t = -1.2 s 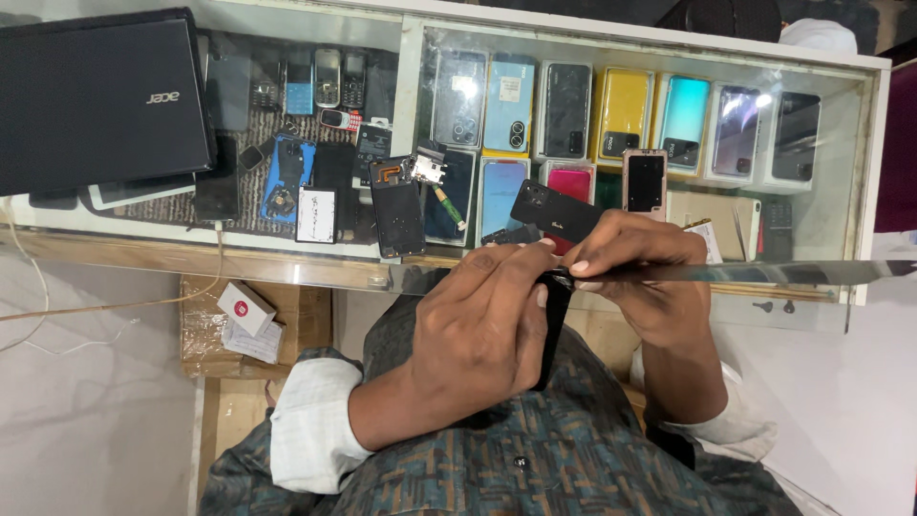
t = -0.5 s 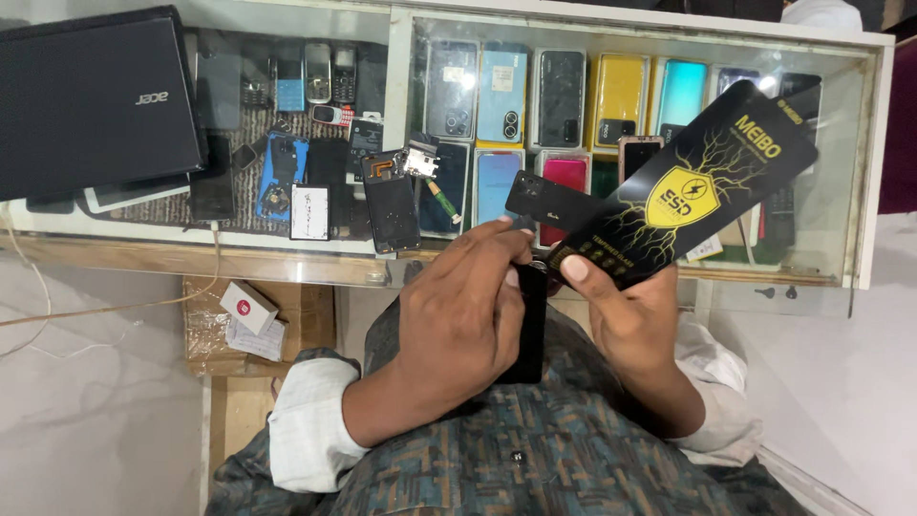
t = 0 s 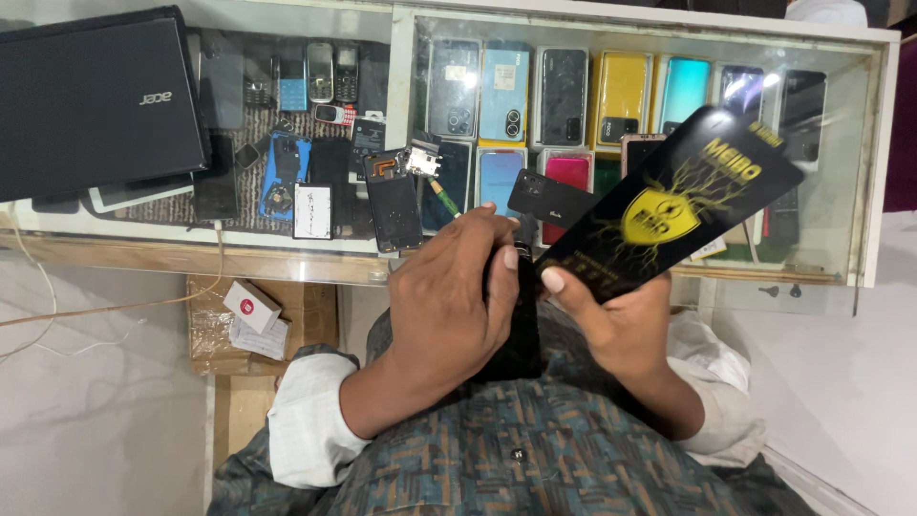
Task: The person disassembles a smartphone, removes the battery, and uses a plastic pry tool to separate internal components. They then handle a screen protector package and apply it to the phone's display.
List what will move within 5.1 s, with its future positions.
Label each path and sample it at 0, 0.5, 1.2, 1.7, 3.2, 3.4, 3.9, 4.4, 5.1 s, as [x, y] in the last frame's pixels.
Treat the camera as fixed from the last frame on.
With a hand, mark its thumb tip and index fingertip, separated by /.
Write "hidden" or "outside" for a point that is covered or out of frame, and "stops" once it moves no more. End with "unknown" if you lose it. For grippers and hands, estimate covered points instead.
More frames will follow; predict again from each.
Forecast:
black smartphone with cracked screen: [521, 318] [513, 317] [503, 327] [502, 323] [504, 313] [504, 314] [485, 314] [482, 323] [487, 326]
black and yellow MEIBO screen protector: [665, 214] [639, 232] [641, 283] [637, 309] [662, 296] [663, 299] [618, 314] [615, 319] [622, 318]
left hand: [510, 242]/[503, 232] [529, 234]/[489, 226] [515, 240]/[484, 227] [506, 244]/[477, 232] [499, 233]/[471, 220] [501, 234]/[473, 221] [481, 236]/[450, 230] [477, 247]/[451, 242] [483, 247]/[458, 235]
right hand: [550, 270]/[556, 268] [541, 290]/[549, 287] [549, 326]/[557, 330] [543, 344]/[553, 347] [552, 317]/[557, 318] [546, 316]/[551, 319] [530, 332]/[532, 327] [538, 357]/[543, 360] [543, 360]/[551, 359]

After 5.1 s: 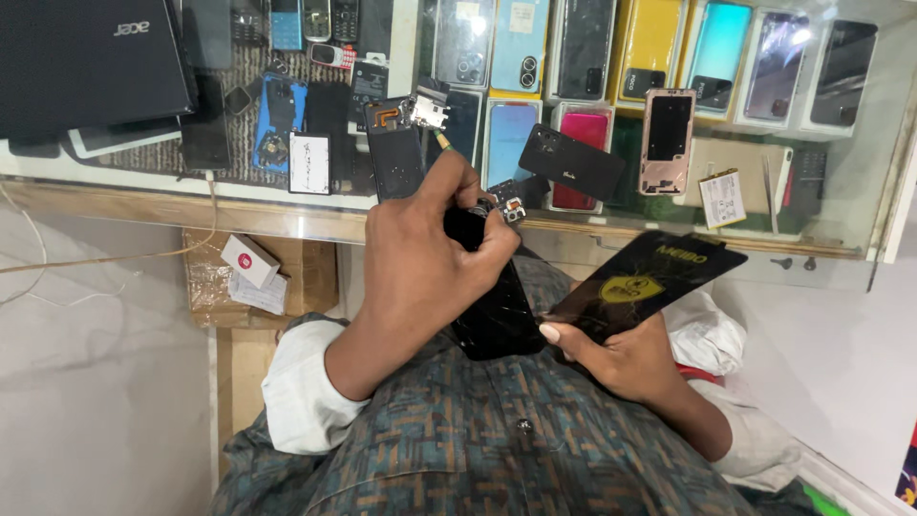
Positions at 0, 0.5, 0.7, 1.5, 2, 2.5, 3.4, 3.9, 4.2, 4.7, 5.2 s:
black smartphone with cracked screen: [496, 294] [512, 301] [525, 325] [520, 274] [523, 282] [535, 292] [541, 286] [551, 299] stops
black and yellow MEIBO screen protector: [635, 288] [663, 274] [670, 245] [657, 112] [641, 108] [647, 160] [652, 156] [658, 181] [653, 227] [647, 188] [596, 186]
left hand: [494, 209]/[468, 196] [507, 218]/[475, 205] [539, 241]/[505, 220] [486, 199]/[496, 127] [484, 191]/[570, 217] [507, 207]/[601, 253] [511, 202]/[606, 249] [528, 221]/[617, 256] [526, 222]/[617, 259] [529, 223]/[614, 261] [533, 215]/[610, 237]
right hand: [549, 328]/[557, 327] [553, 306]/[557, 319] [555, 278]/[555, 291] [595, 201]/[589, 179] [602, 205]/[586, 197] [610, 235]/[607, 220] [611, 229]/[610, 207] [611, 257]/[613, 234] [616, 259]/[619, 223] [605, 257]/[604, 222] [584, 248]/[579, 222]

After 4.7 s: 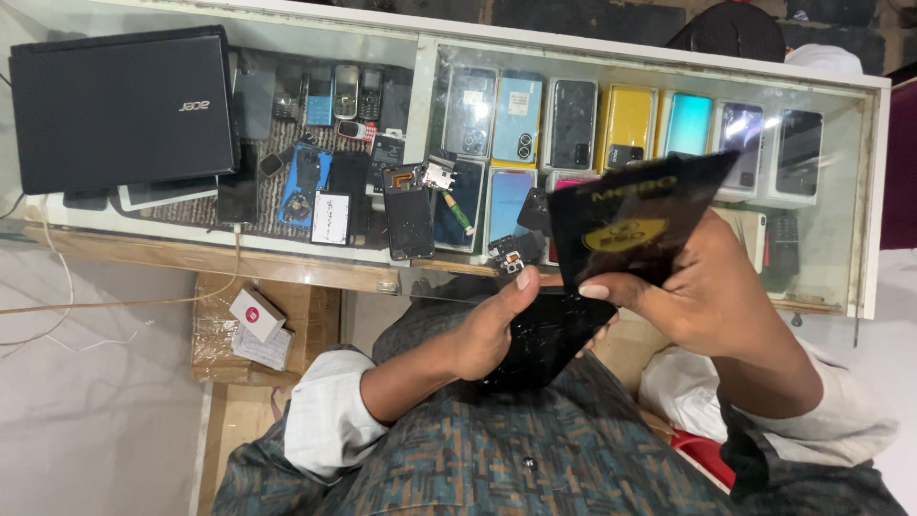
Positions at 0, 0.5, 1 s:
black and yellow MEIBO screen protector: [625, 231] [582, 230] [549, 221]
left hand: [525, 263]/[603, 301] [529, 257]/[599, 281] [516, 262]/[603, 300]
right hand: [592, 291]/[590, 260] [574, 284]/[568, 262] [552, 269]/[545, 249]

